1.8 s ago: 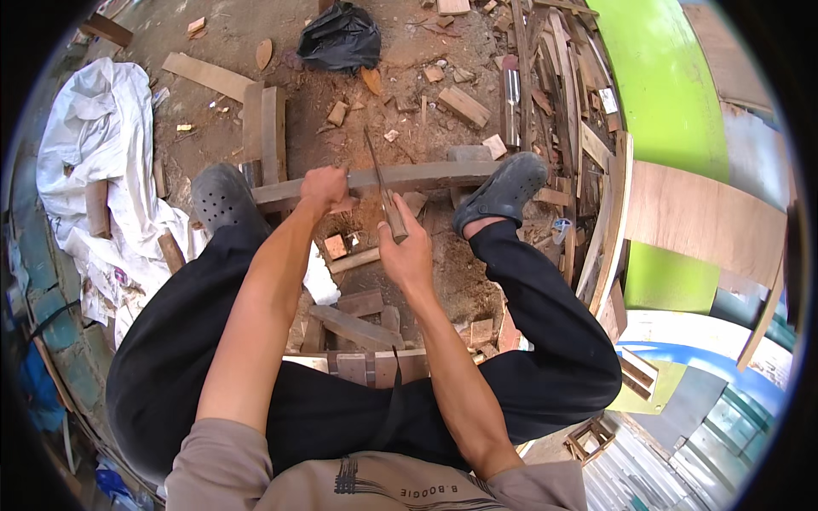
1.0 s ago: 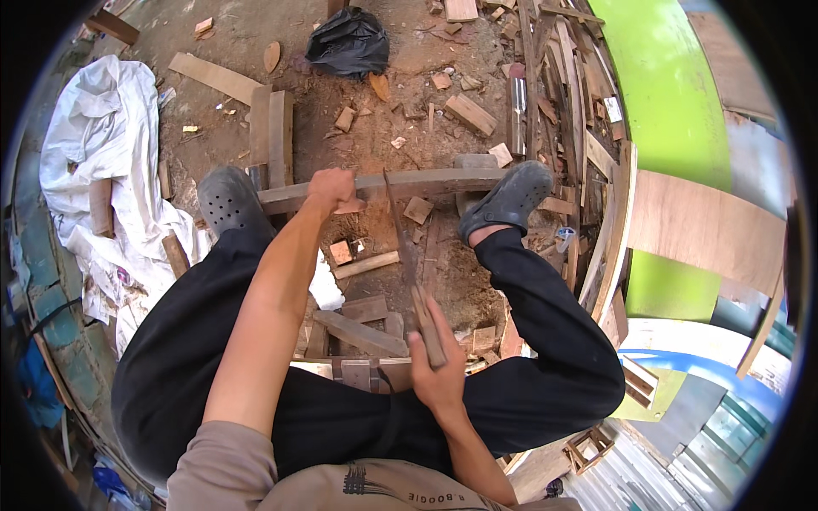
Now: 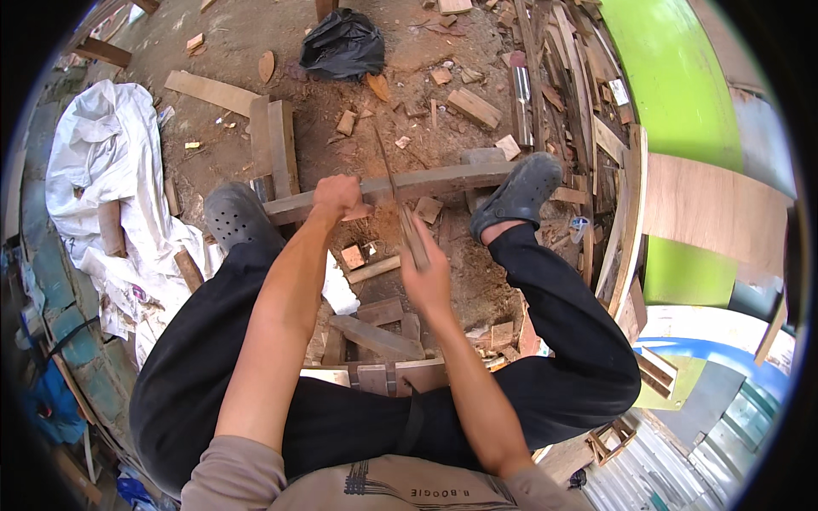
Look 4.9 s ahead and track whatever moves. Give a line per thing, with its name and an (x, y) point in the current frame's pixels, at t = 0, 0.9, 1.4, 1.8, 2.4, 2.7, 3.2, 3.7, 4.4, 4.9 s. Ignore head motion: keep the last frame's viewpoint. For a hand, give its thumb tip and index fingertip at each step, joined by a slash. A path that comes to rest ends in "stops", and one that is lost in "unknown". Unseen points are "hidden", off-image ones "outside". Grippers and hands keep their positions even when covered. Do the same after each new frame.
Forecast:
hand saw with wooden handle: (399, 202) (413, 272) (410, 256) (420, 298) (404, 216) (423, 296) (426, 298) (425, 289) (400, 195) (398, 192)
right hand: (405, 250)/(415, 215) (416, 332)/(429, 293) (416, 314)/(426, 278) (424, 351)/(439, 312) (407, 269)/(420, 234) (431, 366)/(446, 324) (436, 360)/(452, 319) (438, 349)/(449, 308) (409, 238)/(416, 204) (412, 244)/(418, 210)

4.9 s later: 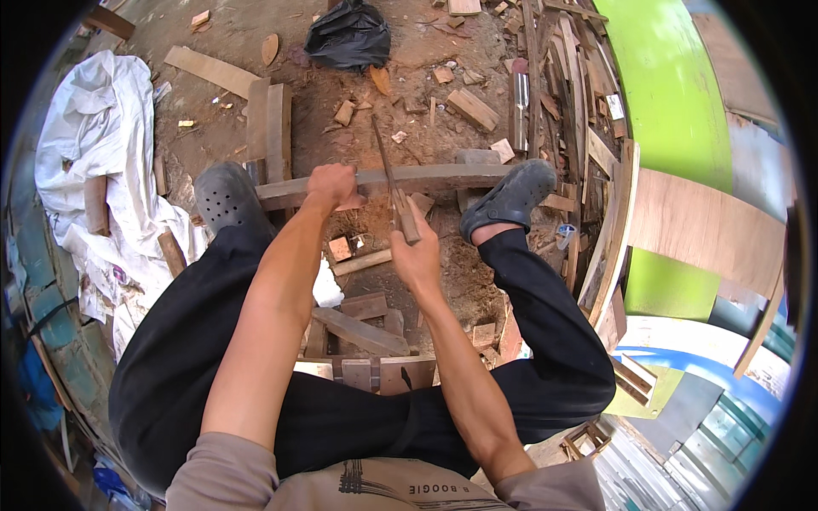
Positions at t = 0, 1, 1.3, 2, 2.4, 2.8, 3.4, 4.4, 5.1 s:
hand saw with wooden handle: (392, 187) (386, 180) (414, 274) (476, 294) (472, 296) (457, 291) (459, 295) (479, 291) (490, 289)
long dark wooden beam: (386, 179) (385, 177) (393, 182) (422, 198) (422, 198) (404, 193) (402, 186) (397, 178) (396, 178)
left hand: (360, 202)/(346, 181) (359, 204)/(342, 181) (353, 198)/(336, 178) (387, 275)/(387, 240) (384, 244)/(396, 209) (377, 178)/(372, 158) (378, 172)/(375, 165) (391, 167)/(382, 159) (426, 172)/(418, 168)
right hand: (403, 239)/(410, 206) (389, 227)/(400, 191) (417, 340)/(430, 295) (470, 367)/(492, 326) (461, 361)/(481, 324) (448, 357)/(466, 320) (448, 359)/(469, 321) (467, 359)/(481, 323) (479, 354)/(492, 320)

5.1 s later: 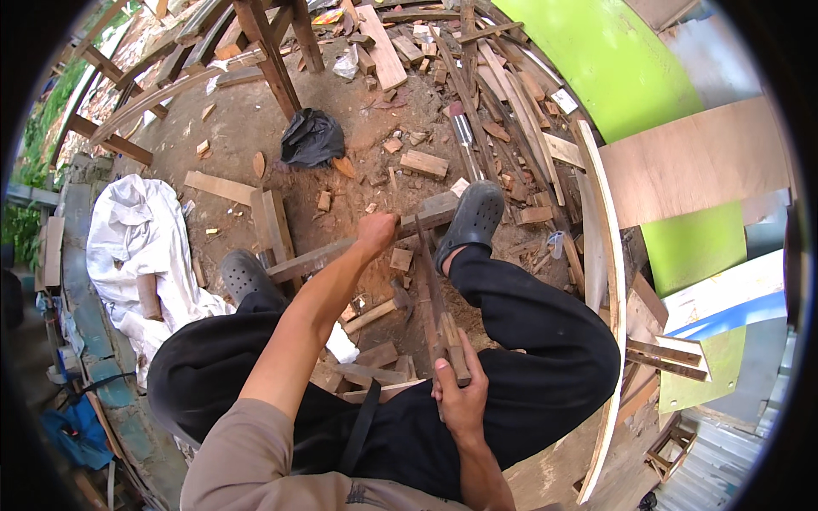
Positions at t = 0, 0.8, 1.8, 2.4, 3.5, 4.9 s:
hand saw with wooden handle: (438, 301) (430, 305) (411, 305) (383, 311) (364, 304) (368, 294)
left hand: (399, 230)/(393, 228) (352, 221)/(346, 220) (374, 290)/(367, 257) (348, 269)/(336, 240) (350, 266)/(337, 257) (344, 268)/(333, 260)
right hand: (438, 361)/(456, 331) (434, 359)/(449, 330) (422, 365)/(438, 335) (397, 373)/(414, 340) (375, 356)/(390, 321) (378, 338)/(385, 306)

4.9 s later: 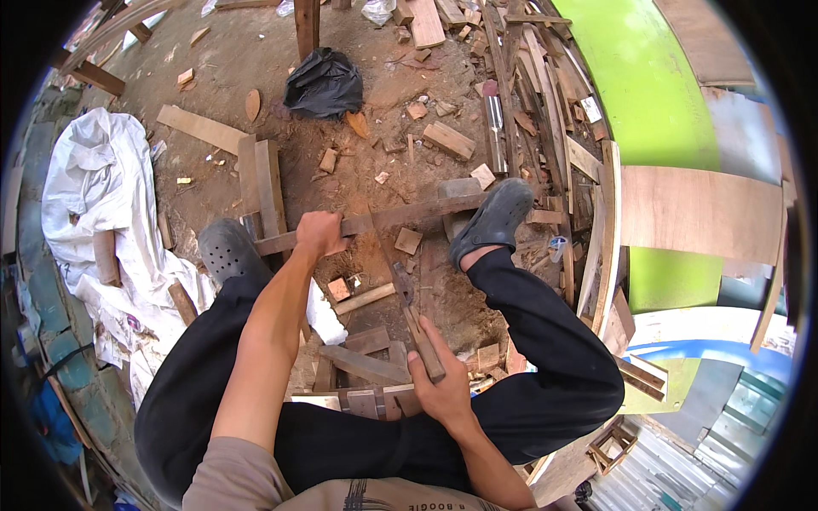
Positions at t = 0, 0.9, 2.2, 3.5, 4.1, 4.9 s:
hand saw with wooden handle: (403, 296) (395, 284) (385, 229) (392, 279) (399, 264) (391, 251)
right hand: (411, 350)/(421, 313) (410, 342)/(415, 302) (395, 282)/(401, 247) (407, 336)/(410, 297) (416, 319)/(419, 279) (406, 302)/(410, 262)

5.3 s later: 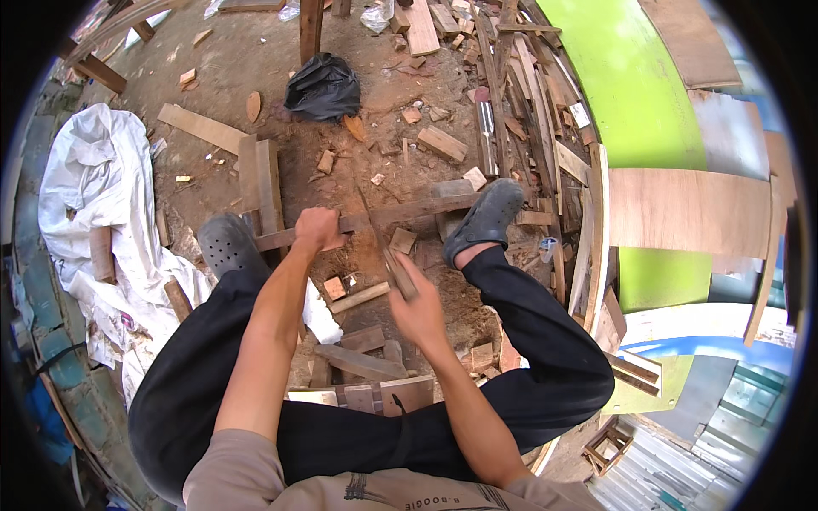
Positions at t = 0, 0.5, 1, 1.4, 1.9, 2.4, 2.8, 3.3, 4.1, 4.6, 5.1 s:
hand saw with wooden handle: (382, 244) (381, 246) (400, 305) (395, 295) (379, 248) (381, 229) (376, 228) (377, 256) (373, 238) (400, 310) (386, 264)
right hand: (395, 291)/(400, 255) (396, 296)/(400, 258) (418, 358)/(417, 314) (412, 346)/(413, 300) (390, 301)/(393, 263) (394, 274)/(397, 241) (389, 278)/(394, 242) (392, 314)/(394, 276) (385, 287)/(388, 252) (418, 360)/(416, 318) (393, 309)/(397, 267)

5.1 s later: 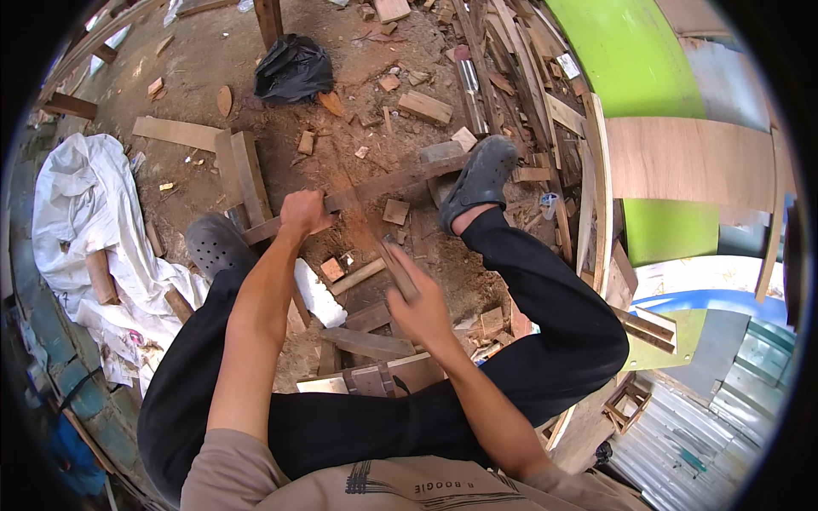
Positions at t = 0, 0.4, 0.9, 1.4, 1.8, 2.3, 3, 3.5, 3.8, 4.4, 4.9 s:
hand saw with wooden handle: (378, 240) (376, 237) (370, 205) (368, 238) (368, 228) (382, 267) (370, 228) (391, 284) (372, 232) (376, 246) (372, 215)
right hand: (390, 287)/(390, 243) (383, 288)/(384, 244) (385, 250)/(387, 214) (391, 287)/(387, 246) (388, 279)/(388, 239) (404, 327)/(402, 281) (383, 279)/(387, 238) (404, 326)/(404, 280) (384, 276)/(386, 236) (390, 294)/(390, 248) (386, 268)/(390, 229)

